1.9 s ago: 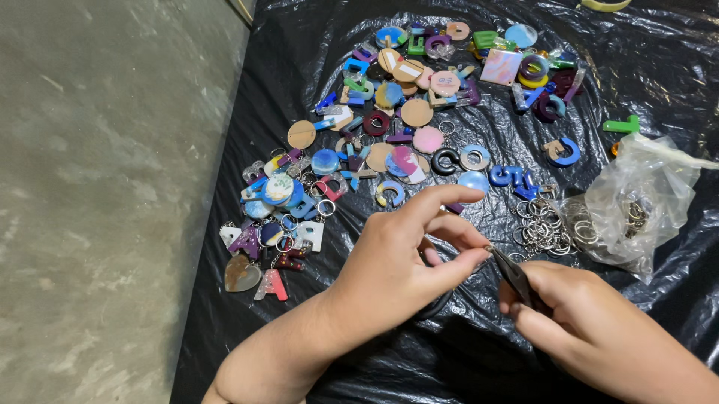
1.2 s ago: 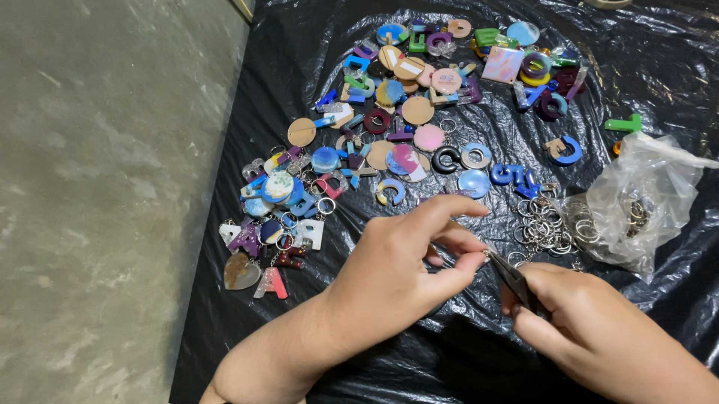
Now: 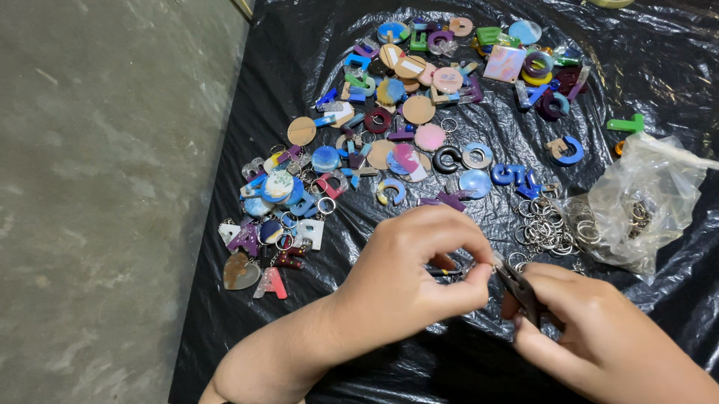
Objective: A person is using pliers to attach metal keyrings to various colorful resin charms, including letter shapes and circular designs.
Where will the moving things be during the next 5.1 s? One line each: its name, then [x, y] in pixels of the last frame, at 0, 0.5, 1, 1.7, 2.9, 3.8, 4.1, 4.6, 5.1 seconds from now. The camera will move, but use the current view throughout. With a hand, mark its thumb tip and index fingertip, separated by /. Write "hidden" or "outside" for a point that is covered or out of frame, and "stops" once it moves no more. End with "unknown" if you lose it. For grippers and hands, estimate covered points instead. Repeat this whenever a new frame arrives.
dark needle-nose pliers: [521, 294] [548, 314] [509, 236] [541, 287] [558, 304] [568, 311] [570, 321] [585, 342] [588, 359]
pale pink resin letter keychain: [497, 260] [505, 272] [449, 216] [498, 272] [519, 285] hidden hidden [526, 354] hidden
left hand: [482, 268]/[488, 271] [486, 277]/[489, 280] [434, 219]/[436, 219] [480, 278]/[481, 280] [510, 292]/[509, 291] [532, 325]/[535, 305] [530, 328]/[536, 316] [540, 341]/[548, 337] [533, 342]/[543, 351]
right hand: [513, 324]/[516, 327] [507, 345]/[517, 321] [502, 229]/[475, 223] [532, 267]/[526, 256] [536, 259]/[540, 247] [541, 292]/[534, 255] [534, 311]/[534, 261] [543, 331]/[554, 267] [550, 298]/[555, 280]

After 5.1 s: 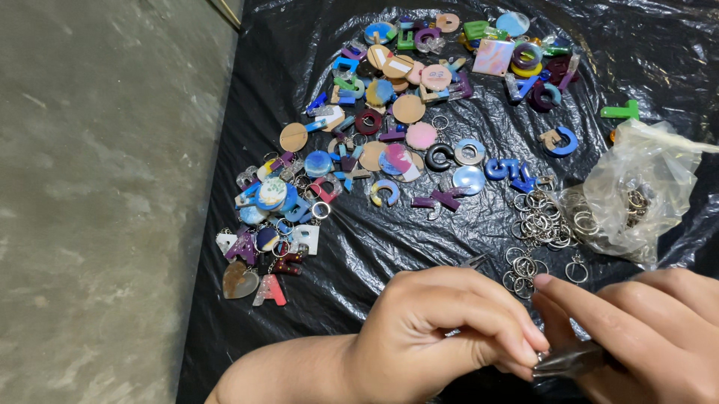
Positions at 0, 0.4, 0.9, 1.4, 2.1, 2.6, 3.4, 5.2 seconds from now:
dark needle-nose pliers: [579, 359] [577, 373] [581, 384] [580, 385] [582, 345] [573, 333] [566, 341] hidden
pale pink resin letter keychain: hidden hidden hidden hidden [494, 374] [497, 368] [488, 376] [416, 197]
left hand: [516, 347]/[526, 356] [512, 363]/[530, 369] [513, 382]/[533, 385] [519, 382]/[534, 388] [521, 343]/[522, 342] [521, 338]/[524, 336] [516, 351]/[518, 347] [407, 181]/[407, 187]
right hand: [539, 298]/[542, 280] [544, 297]/[541, 284] [555, 312]/[540, 286] [554, 320]/[538, 287] [547, 281]/[558, 262] [543, 280]/[547, 259] [525, 291]/[531, 266] unknown

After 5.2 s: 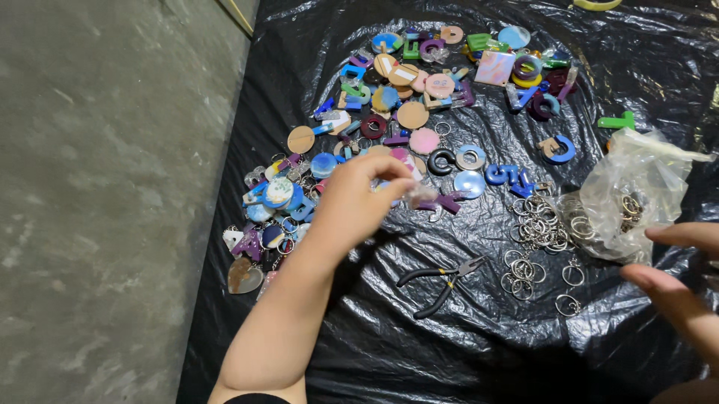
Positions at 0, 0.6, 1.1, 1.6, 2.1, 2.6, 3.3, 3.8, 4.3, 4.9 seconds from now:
dark needle-nose pliers: hidden outside [647, 216] [531, 226] [554, 201] [565, 193] [536, 216] [529, 217] [556, 206] [551, 206]
pale pink resin letter keychain: [421, 194] [307, 176] [310, 167] stops
left hand: [412, 181]/[412, 187] [286, 165]/[291, 169] [259, 139]/[270, 148] [301, 146]/[315, 121] [515, 312]/[528, 288] [505, 296]/[519, 293] [528, 305]/[522, 264] [521, 290]/[507, 251] [517, 258]/[523, 235] [519, 261]/[534, 253]

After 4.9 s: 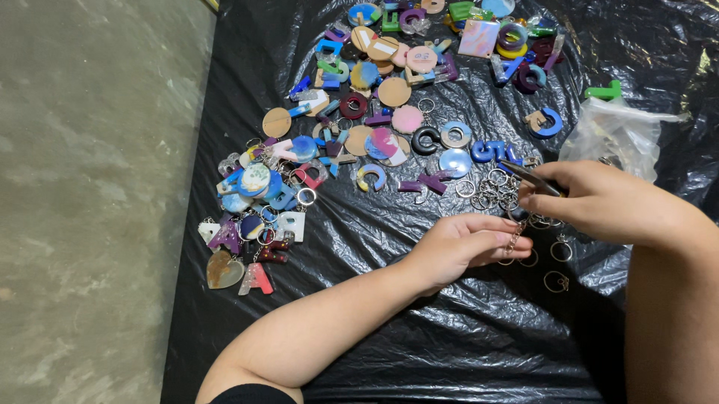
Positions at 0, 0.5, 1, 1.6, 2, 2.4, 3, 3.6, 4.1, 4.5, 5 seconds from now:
dark needle-nose pliers: [537, 181] [540, 182] [537, 179] [535, 180] [533, 186] [536, 183] [519, 193] [537, 171] [519, 181] [515, 179] [507, 174]
silver keyring with short chain: [515, 236] [518, 229] [506, 220] [491, 205] [495, 204] [501, 212] [500, 217] [498, 205] [491, 200] [484, 197] [475, 192]
left hand: [506, 240]/[521, 230] [509, 244]/[515, 241] [496, 227]/[500, 228] [484, 214]/[484, 213] [488, 230]/[493, 228] [495, 238]/[499, 234] [495, 239]/[500, 237] [480, 217]/[482, 219] [474, 202]/[476, 197] [472, 199]/[475, 195] [466, 197]/[469, 187]
right hand: [520, 201]/[520, 208] [521, 205]/[525, 213] [521, 200]/[515, 206] [514, 199]/[519, 206] [513, 203]/[500, 201] [508, 215]/[502, 200] [498, 213]/[531, 218] [518, 195]/[513, 202] [501, 204]/[487, 203] [495, 203]/[487, 203] [474, 199]/[485, 208]

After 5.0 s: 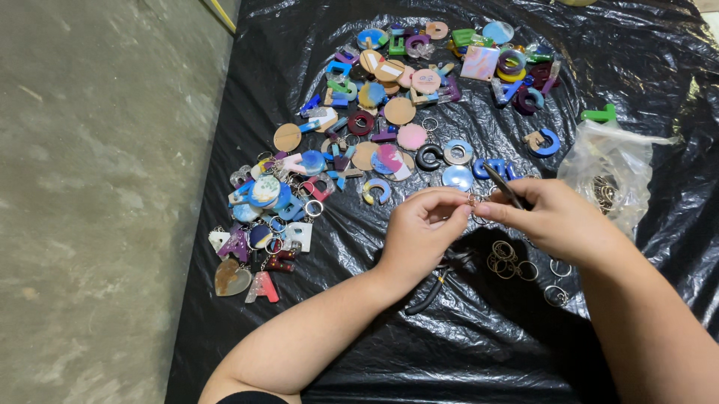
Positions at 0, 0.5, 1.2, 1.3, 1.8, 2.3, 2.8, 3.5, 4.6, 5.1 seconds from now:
dark needle-nose pliers: [507, 190] [505, 193] [545, 203] [542, 204] [522, 209] [533, 240] [544, 250] [561, 223] [511, 246] [508, 249]
silver keyring with short chain: [476, 206] [481, 204] [541, 233] [538, 233] hidden hidden hidden hidden hidden hidden
tiny metal jump ring: hidden hidden [485, 239] [482, 238] [460, 198] [476, 222] [485, 227] [496, 239] [473, 237] [472, 242]
left hand: [468, 211]/[470, 202] [467, 210]/[471, 203] [482, 239]/[484, 241] [479, 238]/[481, 239] [455, 196]/[444, 190] [466, 217]/[463, 196] [473, 230]/[479, 207] [487, 250]/[490, 231] [451, 236]/[460, 231] [447, 235]/[460, 233]
right hand: [475, 213]/[486, 222] [479, 217]/[485, 216] [531, 231]/[542, 217] [526, 229]/[541, 227] [521, 229]/[510, 200] [479, 245]/[489, 229] [492, 242]/[494, 230] [507, 239]/[502, 243] [512, 256]/[494, 231] [509, 261]/[490, 234]

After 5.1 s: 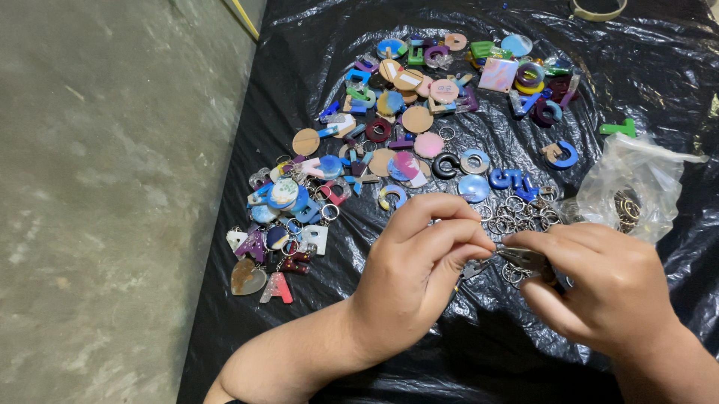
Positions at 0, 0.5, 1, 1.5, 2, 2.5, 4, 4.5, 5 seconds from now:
dark needle-nose pliers: [530, 259] [531, 267] [528, 264] [571, 250] [582, 250] [562, 272] [517, 304] stops
black pliers with yellow-trimmed handles: [458, 281] [458, 281] [458, 281] [457, 281] [471, 266] [454, 306] [433, 326] stops
tiny metal jump ring: [497, 250] [494, 259] [494, 250] hidden hidden hidden [488, 298] [486, 300] [482, 302]
left hand: [476, 242]/[488, 240] [474, 248]/[488, 249] [472, 249]/[480, 250] [459, 323]/[449, 262] [473, 286]/[482, 257] [463, 362]/[465, 286] [423, 371]/[453, 324] [422, 369]/[451, 322] [423, 363]/[452, 320]
right hand: [530, 271]/[512, 243] [538, 276]/[530, 264] [532, 282]/[556, 283] [573, 274]/[579, 278] [582, 280]/[585, 280] [565, 294]/[568, 299] [524, 316]/[541, 315] stops

